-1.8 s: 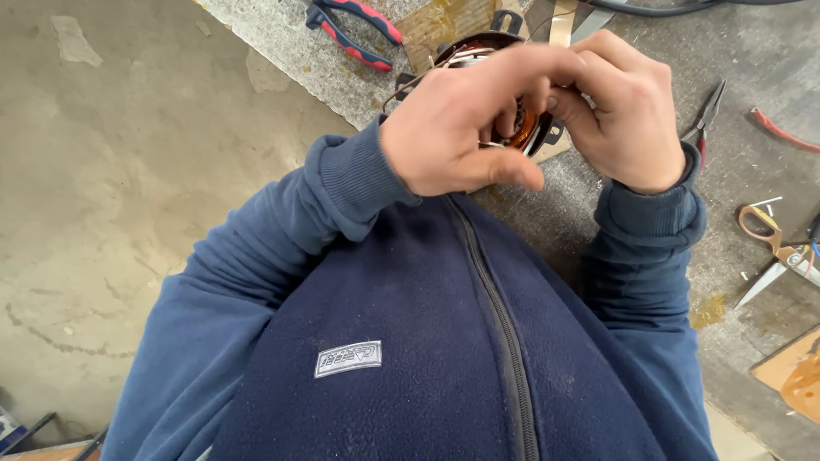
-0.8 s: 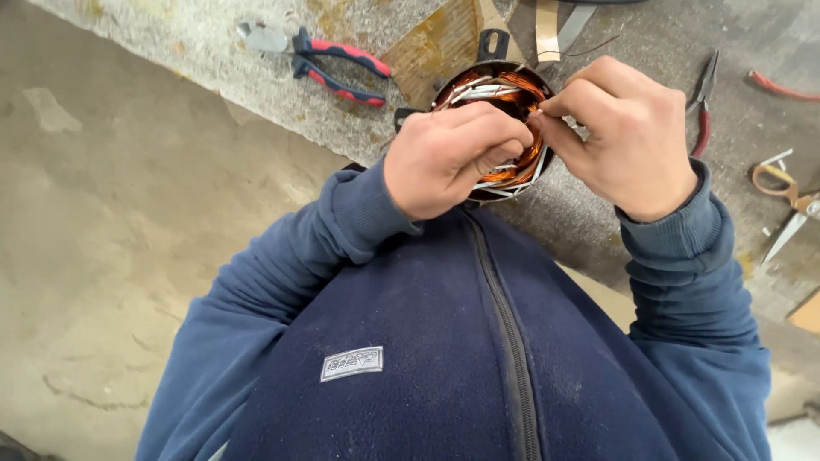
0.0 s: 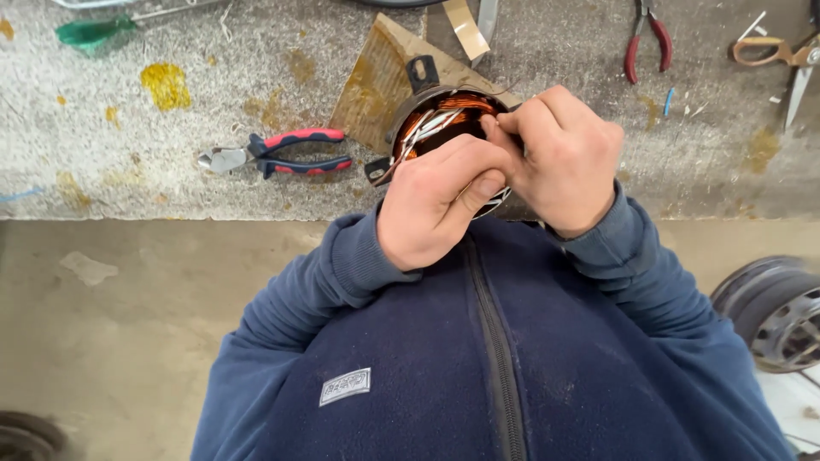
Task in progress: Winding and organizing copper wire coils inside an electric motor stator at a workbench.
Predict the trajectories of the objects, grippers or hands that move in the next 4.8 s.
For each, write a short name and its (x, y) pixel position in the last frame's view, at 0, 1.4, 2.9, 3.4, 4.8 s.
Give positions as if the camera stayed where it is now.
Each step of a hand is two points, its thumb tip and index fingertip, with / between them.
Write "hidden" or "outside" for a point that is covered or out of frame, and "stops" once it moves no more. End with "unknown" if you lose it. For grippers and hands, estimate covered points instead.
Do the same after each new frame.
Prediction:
motor stator with copper windings: (451, 143) (451, 147) (447, 154) (437, 155) (439, 159)
left hand: (503, 177)/(505, 172) (449, 194)/(461, 183) (471, 161)/(476, 133) (454, 158)/(474, 132) (470, 148)/(457, 151)
right hand: (486, 121)/(512, 126) (602, 81)/(650, 37) (507, 207)/(502, 157) (490, 222)/(484, 159) (468, 217)/(475, 156)

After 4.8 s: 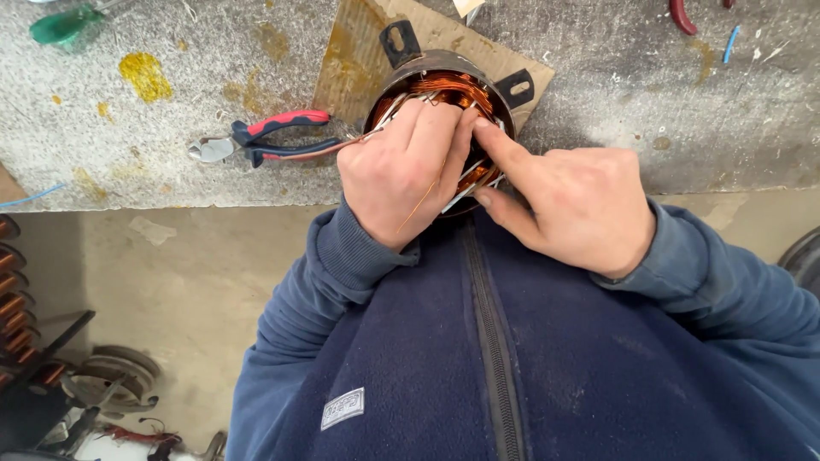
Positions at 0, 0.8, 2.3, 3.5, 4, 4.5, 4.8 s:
motor stator with copper windings: (439, 128) (429, 128) (437, 125) (429, 133) (427, 134) (417, 143) (414, 151)
left hand: (471, 115)/(455, 122) (463, 117)/(455, 115) (459, 121)/(460, 99) (444, 145)/(444, 105) (448, 146)/(451, 104) (443, 142)/(444, 102) (443, 144)/(431, 127)
right hand: (482, 191)/(481, 121) (467, 219)/(479, 123) (490, 207)/(489, 122) (505, 209)/(494, 119) (511, 215)/(498, 120) (506, 213)/(483, 130) (499, 189)/(481, 133)

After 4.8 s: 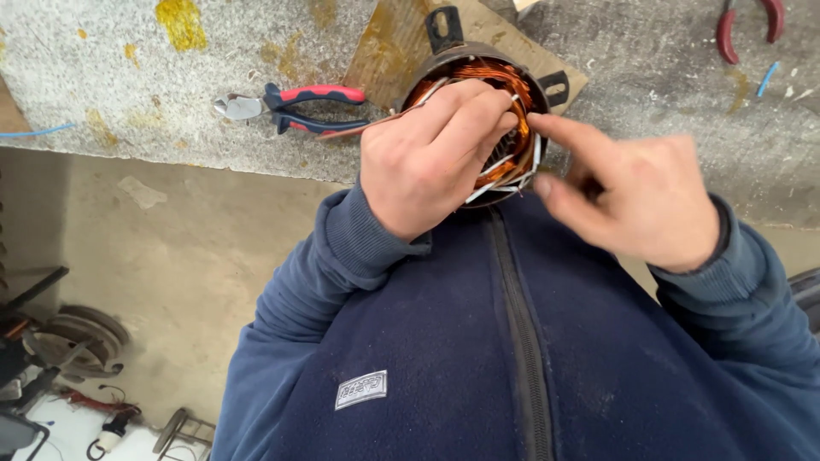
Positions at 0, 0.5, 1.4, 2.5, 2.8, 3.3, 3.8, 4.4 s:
motor stator with copper windings: (471, 124) (470, 125) (445, 87) (484, 119) (498, 146) (498, 146) (498, 146) (552, 105)
left hand: (509, 118)/(506, 95) (538, 134)/(526, 127) (584, 385)/(576, 317) (428, 98)/(415, 75) (376, 111)/(399, 92) (487, 57)/(491, 64) (480, 91)/(471, 98) (563, 71)/(581, 35)
right hand: (541, 181)/(537, 121) (517, 113)/(526, 98) (522, 114)/(523, 84) (554, 60)/(572, 76) (744, 179)/(756, 191) (529, 108)/(519, 121) (644, 188)/(619, 191) (601, 119)/(588, 80)

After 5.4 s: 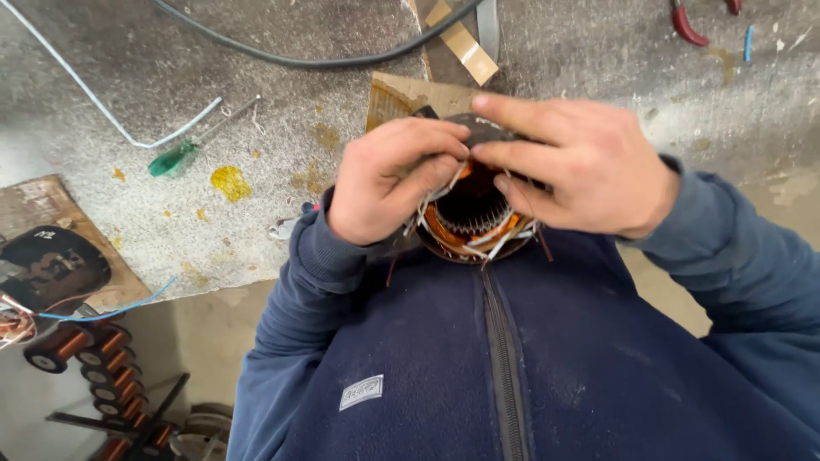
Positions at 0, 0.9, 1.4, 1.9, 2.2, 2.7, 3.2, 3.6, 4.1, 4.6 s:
motor stator with copper windings: (477, 192) (458, 154) (458, 154) (458, 154) (458, 154) (458, 154) (458, 154) (447, 179) (457, 122) (433, 109)
red and blue cutting pliers: (301, 218) (301, 218) (301, 218) (331, 194) (282, 174) (226, 154) stops
left hand: (455, 169)/(459, 149) (229, 239)/(260, 233) (278, 206)/(275, 202) (337, 234)/(311, 179) (293, 191)/(267, 159) (412, 232)/(400, 207) (498, 225)/(436, 192) (493, 246)/(415, 196) (409, 196)/(400, 163) (456, 201)/(445, 198)
right hand: (503, 175)/(487, 152) (477, 146)/(472, 112) unknown

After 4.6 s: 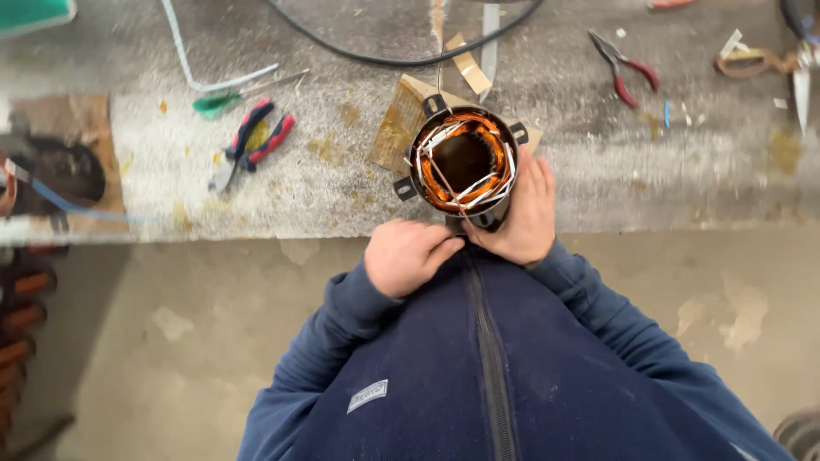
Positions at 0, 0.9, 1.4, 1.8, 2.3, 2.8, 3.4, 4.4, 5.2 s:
motor stator with copper windings: (464, 161) (483, 168) stops
flat metal scraping blade: (489, 45) (445, 50) (465, 67) (648, 117) (524, 240) (460, 241) (451, 247) (466, 217) (451, 236)
left hand: (460, 246)/(449, 243) (389, 248)/(380, 233) (417, 267)/(425, 258) (436, 270)/(445, 276) (440, 261)/(437, 250) (457, 279)/(448, 275) (457, 277)/(443, 274) (461, 277)/(447, 274) (441, 248)/(445, 240)
right hand: (467, 217)/(521, 152) (466, 30)/(450, 27) (487, 65)/(488, 42) (643, 136)/(633, 93) (529, 247)/(529, 236) (484, 247)/(477, 233) (483, 255)/(473, 239) (494, 225)/(497, 216) (462, 239)/(458, 229)

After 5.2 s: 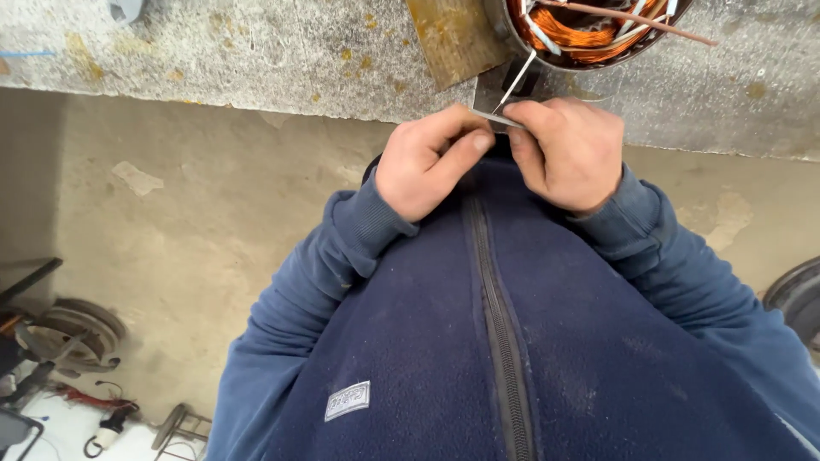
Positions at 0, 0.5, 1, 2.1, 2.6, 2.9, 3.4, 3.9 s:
flat metal scraping blade: (500, 119) (514, 104) (524, 110) (532, 147) (521, 143) (526, 152) (525, 129) (588, 133)
left hand: (483, 135)/(489, 123) (496, 163)/(474, 169) (501, 173)/(471, 176) (514, 198)/(519, 184) (516, 197)/(509, 189) (498, 192)/(496, 196) (454, 154)/(468, 183) (503, 186)/(499, 176)
right hand: (512, 125)/(514, 110) (527, 120)/(528, 106) (539, 146)/(537, 129) (546, 172)/(546, 146) (548, 159)/(556, 140) (544, 162)/(553, 142) (530, 141)/(534, 124) (580, 165)/(595, 118)

